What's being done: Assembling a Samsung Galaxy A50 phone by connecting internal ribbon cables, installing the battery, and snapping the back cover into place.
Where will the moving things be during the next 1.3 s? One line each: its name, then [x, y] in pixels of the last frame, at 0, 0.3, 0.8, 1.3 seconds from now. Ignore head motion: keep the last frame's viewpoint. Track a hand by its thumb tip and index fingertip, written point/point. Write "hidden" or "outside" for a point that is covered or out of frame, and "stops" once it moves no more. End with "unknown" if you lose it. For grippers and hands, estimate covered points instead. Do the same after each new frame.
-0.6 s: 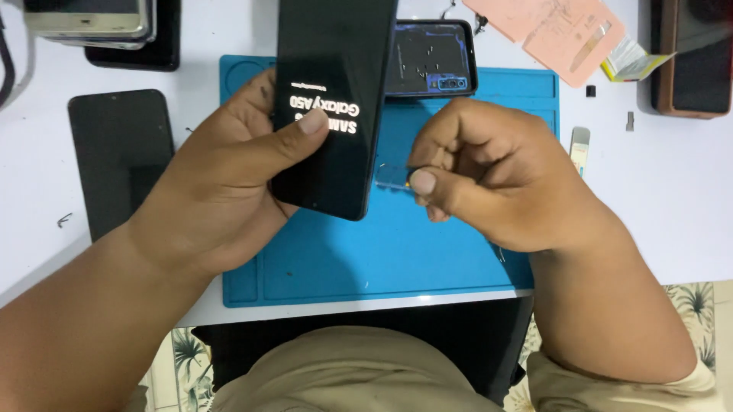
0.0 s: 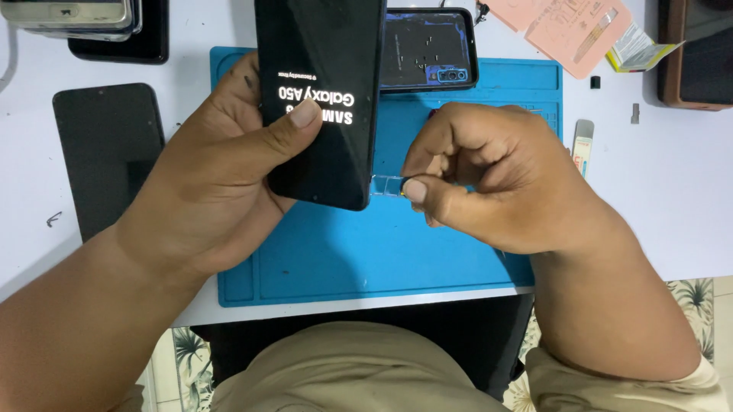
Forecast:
black Samsung Galaxy A50 phone: [321, 72] [321, 76] [316, 78] [346, 98]
left hand: [315, 109]/[315, 66] [315, 118]/[308, 63] [310, 111]/[315, 65] [326, 133]/[337, 89]
right hand: [406, 190]/[417, 188] [400, 181]/[418, 189] [387, 182]/[386, 169] [381, 213]/[385, 174]

